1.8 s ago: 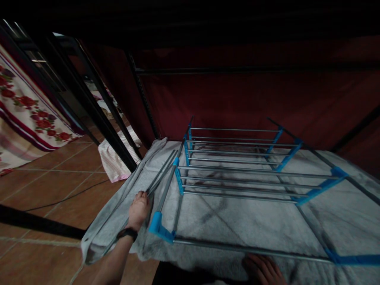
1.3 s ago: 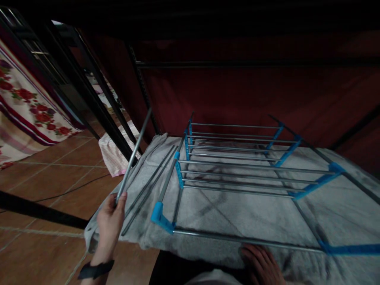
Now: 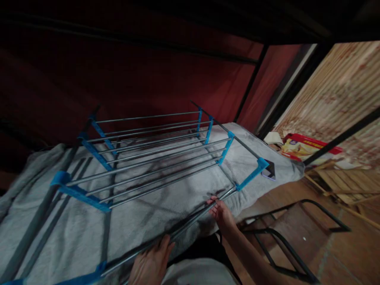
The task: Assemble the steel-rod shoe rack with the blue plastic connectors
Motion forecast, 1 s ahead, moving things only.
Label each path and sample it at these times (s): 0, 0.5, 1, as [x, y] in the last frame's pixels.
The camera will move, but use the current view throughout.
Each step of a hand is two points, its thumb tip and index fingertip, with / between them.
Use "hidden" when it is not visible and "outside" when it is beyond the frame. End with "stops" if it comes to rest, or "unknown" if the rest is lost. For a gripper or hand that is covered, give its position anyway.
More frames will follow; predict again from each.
steel rod: [173, 231] [180, 225] [181, 223]
left hand: [165, 246]/[169, 241] [170, 235]/[173, 233] [169, 233]/[173, 230]
right hand: [216, 201]/[212, 200] [220, 198]/[217, 199] [222, 194]/[219, 196]

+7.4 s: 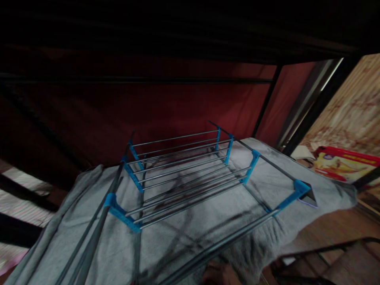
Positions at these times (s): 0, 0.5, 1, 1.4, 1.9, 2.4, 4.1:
steel rod: [211, 250] [212, 248] [213, 246] [215, 242] [214, 239] [213, 241] [210, 244]
right hand: outside outside [279, 235]/[272, 232] [277, 223]/[273, 210] [275, 220]/[270, 210] [276, 221]/[268, 213] [274, 224]/[267, 216]

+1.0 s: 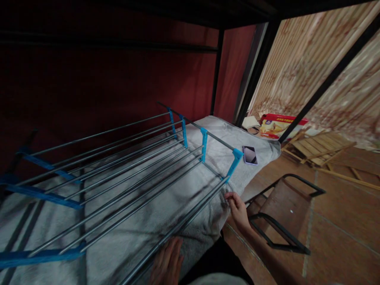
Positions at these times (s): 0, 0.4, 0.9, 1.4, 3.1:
steel rod: [175, 233] [179, 227] [178, 225] [177, 226] [174, 230]
left hand: [177, 256]/[183, 243] [197, 215]/[203, 202] [197, 213]/[202, 203] [196, 215]/[202, 205] [194, 215]/[200, 205]
right hand: [230, 200]/[225, 198] [230, 190]/[227, 179] [228, 187]/[225, 180] [229, 188]/[224, 183] [227, 191]/[223, 186]

